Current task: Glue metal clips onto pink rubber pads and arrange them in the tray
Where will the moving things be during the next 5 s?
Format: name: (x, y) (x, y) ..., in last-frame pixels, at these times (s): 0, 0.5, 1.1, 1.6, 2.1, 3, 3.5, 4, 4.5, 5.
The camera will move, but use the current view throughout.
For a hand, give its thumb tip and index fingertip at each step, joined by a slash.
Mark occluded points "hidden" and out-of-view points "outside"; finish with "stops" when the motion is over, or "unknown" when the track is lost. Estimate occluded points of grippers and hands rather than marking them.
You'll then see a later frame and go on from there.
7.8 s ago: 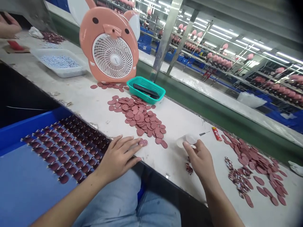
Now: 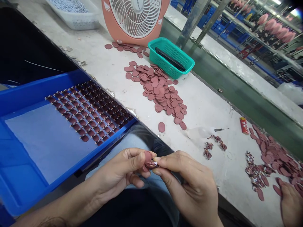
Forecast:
pink oval rubber pad: (147, 160) (150, 160) (151, 169) (147, 171) (144, 165) (145, 159) stops
small shiny metal clip: (152, 164) (154, 166) (155, 193) (150, 199) (147, 187) (149, 162) (149, 162) (150, 162) stops
left hand: (149, 153)/(151, 163) (153, 155)/(154, 163) (155, 173)/(160, 170) (146, 182)/(154, 167) (149, 167)/(151, 174) (147, 152)/(149, 160) (150, 152)/(150, 160) (151, 153)/(149, 159) (148, 152)/(147, 160) (144, 149)/(146, 156)
right hand: (155, 167)/(153, 166) (160, 168)/(156, 169) (164, 187)/(158, 183) unknown

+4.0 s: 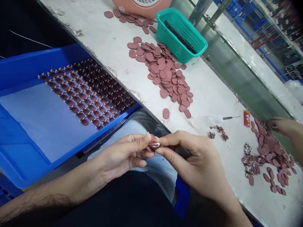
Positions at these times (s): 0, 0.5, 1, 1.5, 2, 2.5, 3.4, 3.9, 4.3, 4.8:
pink oval rubber pad: (151, 142) (150, 142) (149, 141) (149, 141) (149, 140) (147, 141) (143, 142) (142, 141) stops
small shiny metal clip: (155, 145) (156, 143) (154, 143) (154, 142) (154, 140) (152, 141) (147, 138) (146, 138) (146, 136) (146, 135)
left hand: (157, 136)/(153, 143) (154, 135)/(152, 143) (147, 134)/(150, 140) (147, 133)/(151, 140) (151, 131)/(150, 139) (149, 135)/(151, 138) (146, 132)/(141, 141) (142, 132)/(141, 139) (137, 133)/(141, 136) (137, 132)/(140, 134)
right hand: (158, 147)/(156, 146) (160, 148)/(152, 139) (158, 147)/(153, 143) (158, 145)/(150, 141) (157, 143)/(150, 141) (162, 148)/(158, 134) (153, 143)/(144, 138) (150, 141)/(143, 135) stops

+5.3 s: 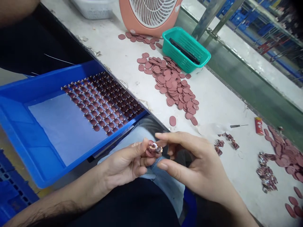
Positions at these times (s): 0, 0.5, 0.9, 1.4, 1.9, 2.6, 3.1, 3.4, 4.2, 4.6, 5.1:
pink oval rubber pad: (151, 149) (145, 148) (144, 146) (146, 136) (148, 114) (152, 129) (157, 131) (160, 131) (165, 131) (167, 131) (168, 132)
small shiny metal clip: (156, 148) (148, 148) (147, 146) (151, 140) (138, 123) (141, 125) (147, 127) (150, 126) (155, 126) (155, 126) (157, 127)
left hand: (150, 140)/(153, 146) (149, 137)/(148, 146) (147, 137)/(146, 145) (139, 127)/(150, 136) (147, 133)/(140, 129) (147, 132)/(142, 133) (151, 135)/(150, 132) (151, 132)/(151, 131) (155, 134)/(156, 130) (156, 134)/(157, 131) (156, 136)/(157, 132)
right hand: (156, 158)/(153, 139) (150, 153)/(145, 150) (149, 150)/(143, 147) (155, 144)/(149, 138) (148, 133)/(145, 117) (157, 143)/(155, 119) (154, 141)/(154, 124) (157, 140)/(156, 124) (160, 141)/(161, 125) stops

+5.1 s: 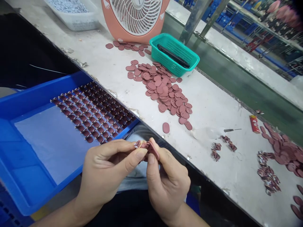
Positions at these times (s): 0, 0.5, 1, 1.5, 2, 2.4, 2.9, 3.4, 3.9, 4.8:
translucent glue bottle: (207, 134) (207, 134) (207, 134) (207, 134) (207, 134) (207, 134) (207, 134) (207, 134) (219, 154) (188, 164)
pink oval rubber pad: (153, 149) (155, 150) (155, 150) (97, 130) (89, 145) (92, 145) (96, 144) stops
pink oval rubber pad: (166, 127) (166, 127) (166, 127) (166, 127) (166, 127) (166, 127) (166, 127) (166, 127) (167, 146) (155, 182)
small shiny metal clip: (141, 145) (142, 145) (142, 145) (87, 128) (83, 145) (85, 143) (92, 140) stops
left hand: (145, 150)/(144, 147) (145, 150)/(144, 149) (145, 150)/(144, 147) (91, 134)/(89, 131) (89, 144)/(90, 146) (91, 143)/(91, 144) (88, 142)/(86, 144) (125, 131)/(126, 124) (166, 144)/(169, 142) (155, 180)/(160, 181)
right hand: (151, 156)/(148, 139) (151, 156)/(149, 139) (152, 155)/(149, 139) (145, 158)/(150, 137) (147, 161)/(143, 154) (152, 161)/(147, 154) (180, 164)/(179, 156) (201, 135)/(222, 127) (207, 152)/(204, 148) (184, 181)/(186, 155)

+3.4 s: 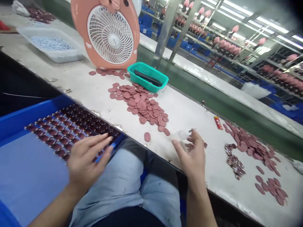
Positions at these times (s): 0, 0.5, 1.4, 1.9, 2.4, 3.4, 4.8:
translucent glue bottle: (179, 137) (188, 152) (168, 165) hidden hidden (186, 188) (182, 129)
pink oval rubber pad: (147, 137) (148, 153) (140, 190) (142, 169) (141, 169) (138, 169) hidden
left hand: (111, 146)/(111, 139) (146, 151)/(149, 149) (139, 186)/(147, 188) (141, 169)/(144, 160) (141, 170)/(143, 161) (138, 169)/(141, 159) unknown
right hand: (175, 139)/(191, 130) (177, 151)/(178, 149) (161, 179)/(164, 157) unknown

